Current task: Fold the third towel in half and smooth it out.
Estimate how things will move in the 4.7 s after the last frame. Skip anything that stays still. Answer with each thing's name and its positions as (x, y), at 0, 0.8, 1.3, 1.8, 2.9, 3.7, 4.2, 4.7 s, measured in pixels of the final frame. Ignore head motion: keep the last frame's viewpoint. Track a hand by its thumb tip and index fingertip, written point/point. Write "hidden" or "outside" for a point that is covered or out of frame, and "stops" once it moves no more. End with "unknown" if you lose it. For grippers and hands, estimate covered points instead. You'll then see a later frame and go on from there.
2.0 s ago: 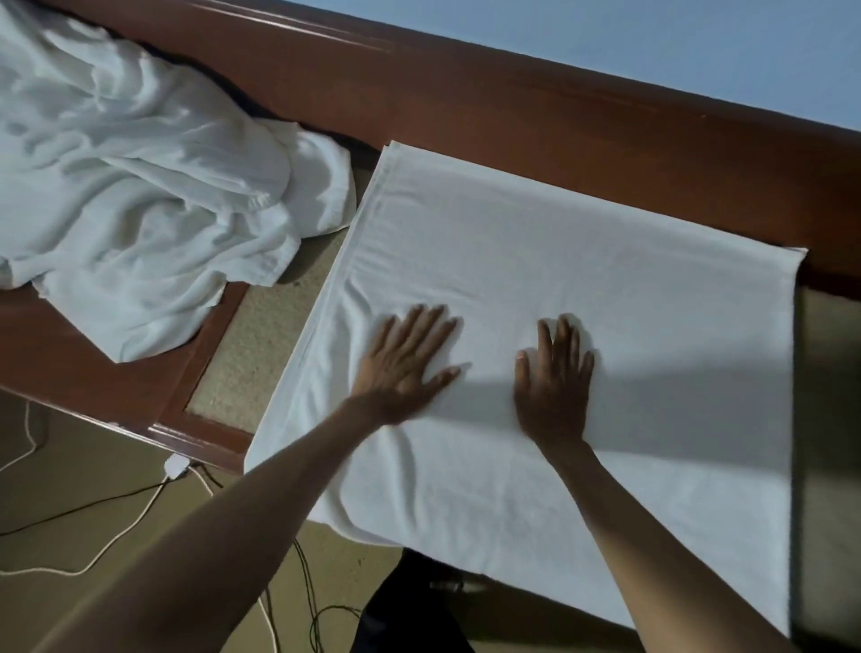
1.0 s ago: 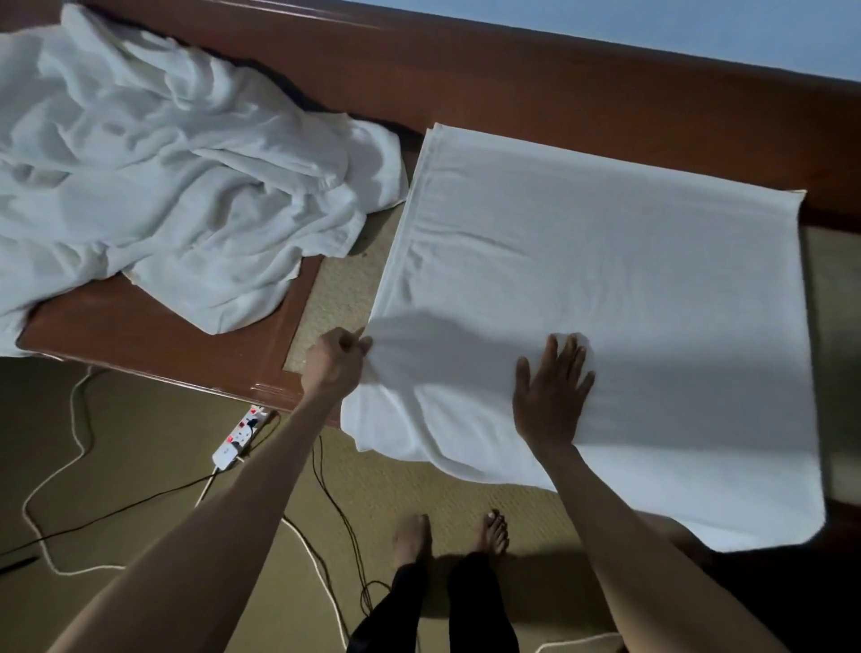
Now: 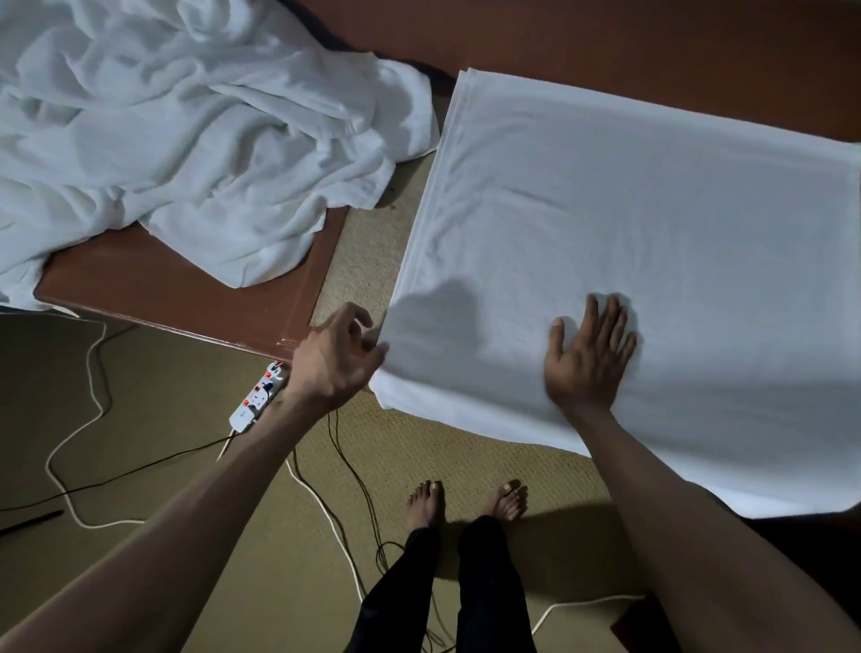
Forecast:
white hotel towel with gold lettering: (639, 276) (632, 281) (632, 281) (632, 281) (632, 281) (632, 281) (632, 281) (639, 304)
left hand: (387, 345)/(368, 330) (451, 333)/(444, 297) (535, 253)/(527, 209) (506, 293)/(490, 249) (580, 349)/(572, 308) (583, 350)/(570, 312) (558, 380)/(552, 354) (415, 369)/(410, 349)
right hand: (566, 324)/(599, 302) (574, 319)/(594, 304) (595, 271)/(627, 251) (588, 281)/(618, 261) (748, 420)/(768, 384) (744, 439)/(749, 404) (628, 420)/(641, 389) (712, 484)/(728, 461)

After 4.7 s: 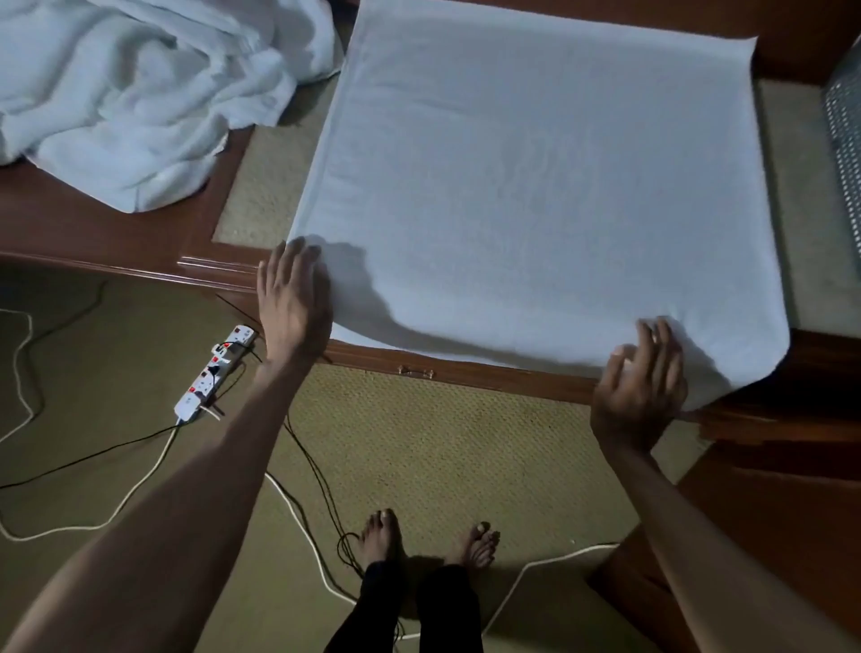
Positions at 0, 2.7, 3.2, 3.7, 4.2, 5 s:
white hotel towel with gold lettering: (545, 189) hidden (549, 141) (536, 157) (543, 154) (537, 146)

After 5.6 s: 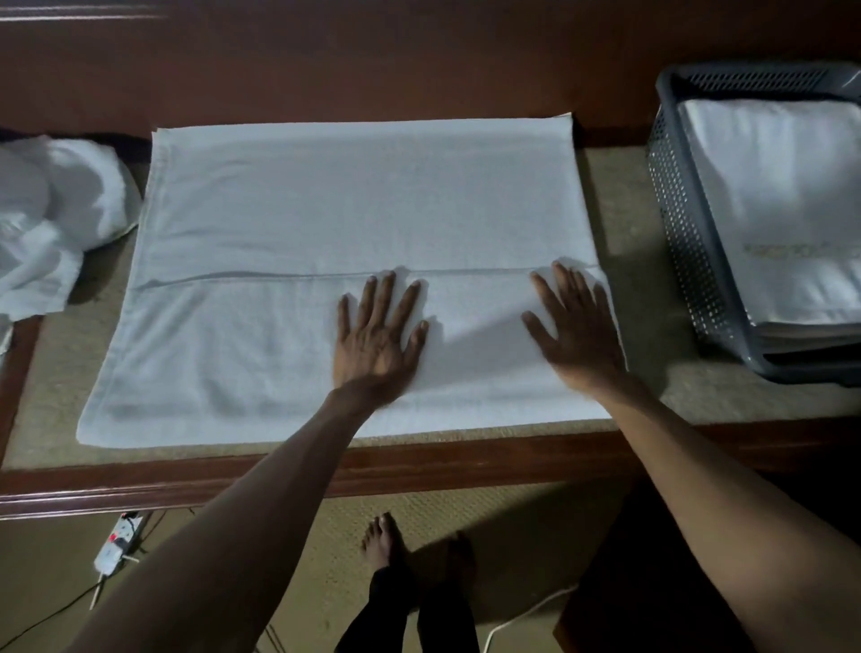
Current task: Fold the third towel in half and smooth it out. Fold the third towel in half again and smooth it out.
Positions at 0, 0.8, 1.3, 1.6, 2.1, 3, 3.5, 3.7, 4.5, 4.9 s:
white hotel towel with gold lettering: (361, 276) (361, 276) (361, 276) (361, 276) (361, 276) (361, 276) (378, 280) (378, 278) (369, 280) (366, 306)
left hand: (420, 324)/(412, 281) (423, 323)/(413, 280) (421, 324)/(410, 281) (368, 328)/(354, 286) (207, 322)/(182, 278) (288, 172)/(278, 159) (312, 180)/(291, 143) (311, 182)/(299, 141) (282, 169)/(265, 153) (229, 220)/(203, 183)
right hand: (530, 316)/(537, 276) (572, 337)/(589, 293) (455, 311)/(468, 289) (453, 312)/(469, 285) (450, 312)/(467, 285) (416, 189)/(426, 158) (413, 182)/(434, 154) (409, 176)/(430, 140) (433, 155)/(457, 142) (481, 184)/(513, 154)

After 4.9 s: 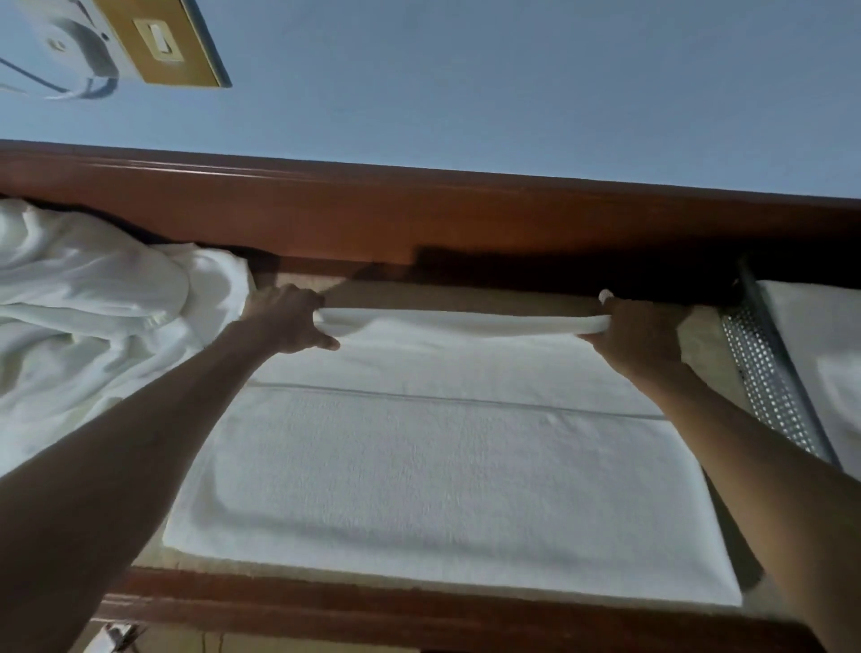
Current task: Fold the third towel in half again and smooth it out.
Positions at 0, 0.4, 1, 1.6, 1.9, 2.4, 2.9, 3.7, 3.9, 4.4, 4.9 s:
white hotel towel with gold lettering: (455, 438) (449, 477) (446, 494) (450, 492) (448, 494) (442, 481) (446, 487) stops
left hand: (343, 343)/(324, 306) (310, 440)/(272, 438) (258, 553)/(246, 534) (238, 573)/(248, 547) (367, 472)/(377, 453) (535, 443)/(523, 399) (537, 440)/(524, 395) (536, 440)/(525, 395) (534, 441)/(523, 395) (531, 443)/(520, 397) (398, 446)/(376, 400)
right hand: (574, 335)/(605, 311) (577, 465)/(628, 462) (612, 575)/(632, 569) (635, 573)/(636, 579) (686, 470)/(679, 480) (679, 417)/(682, 433) (629, 479)/(640, 434) (654, 444)/(677, 413) (585, 468)/(604, 428) (590, 447)/(601, 412) (569, 441)/(578, 411)

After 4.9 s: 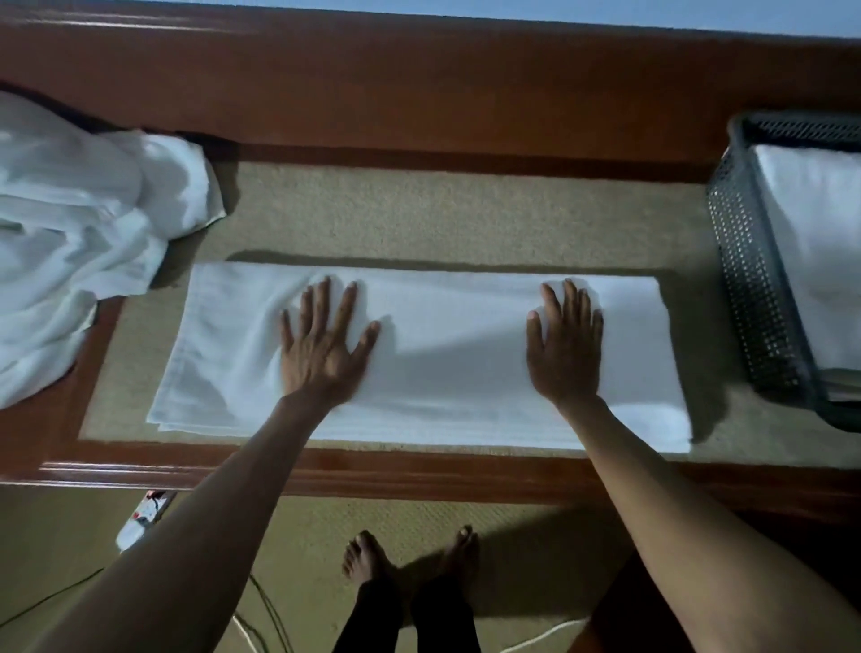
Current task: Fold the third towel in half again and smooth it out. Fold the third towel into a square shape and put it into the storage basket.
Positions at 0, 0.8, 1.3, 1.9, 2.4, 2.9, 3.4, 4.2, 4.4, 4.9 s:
white hotel towel with gold lettering: (424, 357) (424, 357) (424, 357) (424, 357) (436, 358) (507, 360) (534, 356) (548, 355) (543, 355) (555, 357)
left hand: (371, 324)/(348, 282) (238, 357)/(210, 314) (339, 304)/(321, 266) (241, 320)/(190, 285) (227, 315)/(191, 298) (420, 304)/(373, 263) (660, 347)/(618, 304) (517, 336)/(499, 304) (513, 348)/(447, 317) (523, 414)/(512, 390)
right hand: (540, 314)/(551, 288) (405, 314)/(427, 282) (406, 313)/(429, 283) (407, 314)/(427, 282) (401, 322)/(424, 285) (538, 361)/(542, 318) (704, 343)/(664, 344) (664, 356)/(669, 345) (666, 354)/(683, 346) (584, 300)/(589, 282)

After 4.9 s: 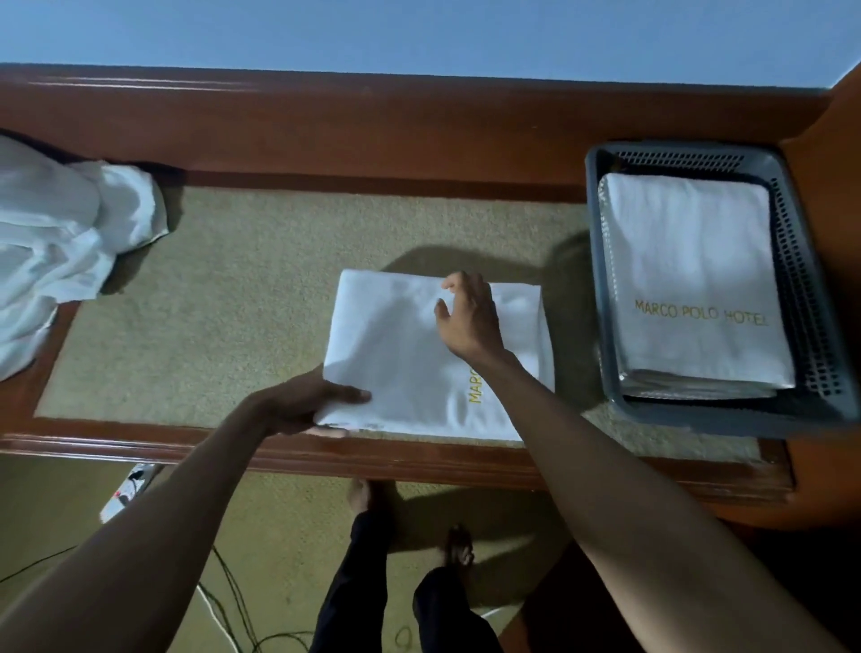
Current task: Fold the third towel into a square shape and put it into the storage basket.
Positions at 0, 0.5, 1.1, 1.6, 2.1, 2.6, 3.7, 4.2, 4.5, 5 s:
white hotel towel with gold lettering: (437, 357) (392, 324) (394, 304) (394, 304) (394, 304) (395, 308) (550, 237) (720, 280) (687, 286) (690, 277)
left hand: (370, 402)/(375, 383) (308, 261)/(300, 237) (367, 218)/(357, 190) (368, 250)/(352, 217) (357, 342)/(348, 301) (330, 264)/(322, 283) (513, 146)/(493, 156) (704, 203)/(684, 214) (655, 234)/(635, 226) (652, 216)/(620, 203)
right hand: (443, 308)/(449, 293) (404, 251)/(412, 240) (401, 222)/(413, 198) (400, 259)/(418, 229) (418, 344)/(436, 309) (430, 270)/(450, 276) (648, 131)/(653, 162) (849, 184)/(844, 212) (782, 251)/(810, 230) (781, 241)/(804, 199)

